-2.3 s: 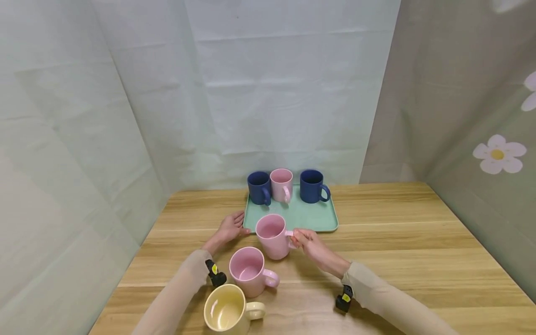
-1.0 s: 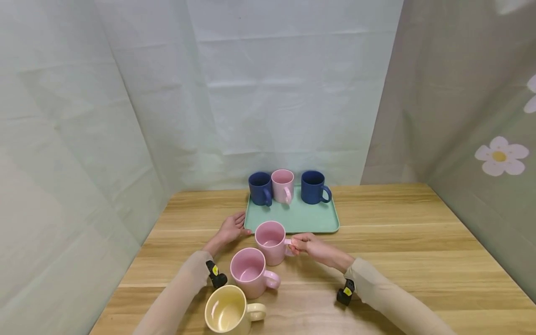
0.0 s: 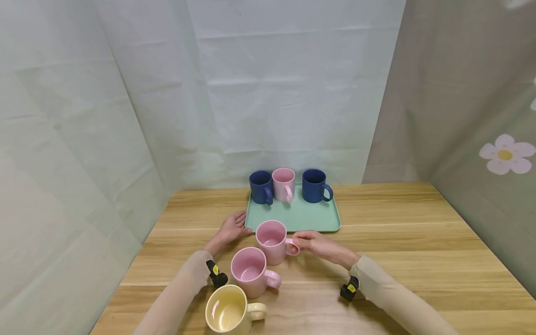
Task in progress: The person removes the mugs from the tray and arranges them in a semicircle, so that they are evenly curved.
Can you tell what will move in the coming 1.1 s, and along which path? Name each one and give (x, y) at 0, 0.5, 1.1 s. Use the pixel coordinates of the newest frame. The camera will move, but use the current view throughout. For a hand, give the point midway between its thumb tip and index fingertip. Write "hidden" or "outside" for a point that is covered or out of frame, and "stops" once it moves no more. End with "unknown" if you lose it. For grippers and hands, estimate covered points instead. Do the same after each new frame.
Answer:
right hand: (282, 246) (290, 237) unknown

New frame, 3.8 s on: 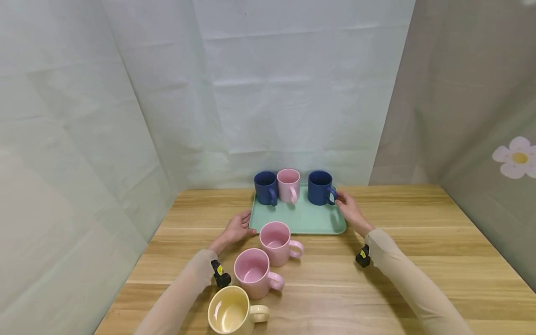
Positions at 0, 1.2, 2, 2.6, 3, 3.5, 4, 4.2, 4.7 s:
dark blue mug: (320, 187) (325, 195) (319, 200) (313, 209) (309, 216) (308, 219) (309, 225) (309, 227) (309, 233)
right hand: (328, 196) (327, 203) (326, 208) (322, 216) (319, 222) (318, 226) (319, 233) (320, 235) (322, 240)

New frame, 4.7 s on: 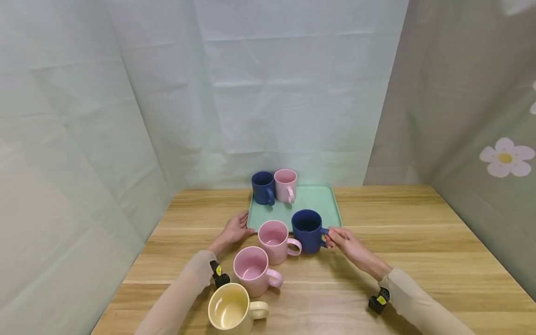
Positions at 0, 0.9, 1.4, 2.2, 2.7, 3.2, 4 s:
right hand: (319, 238) (320, 242) (321, 244) (320, 245) (324, 234) (319, 224) (308, 207)

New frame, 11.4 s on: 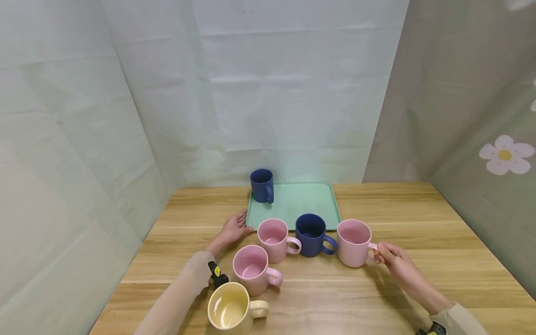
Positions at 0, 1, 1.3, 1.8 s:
right hand: (368, 251) (370, 247) (362, 225) (308, 200)

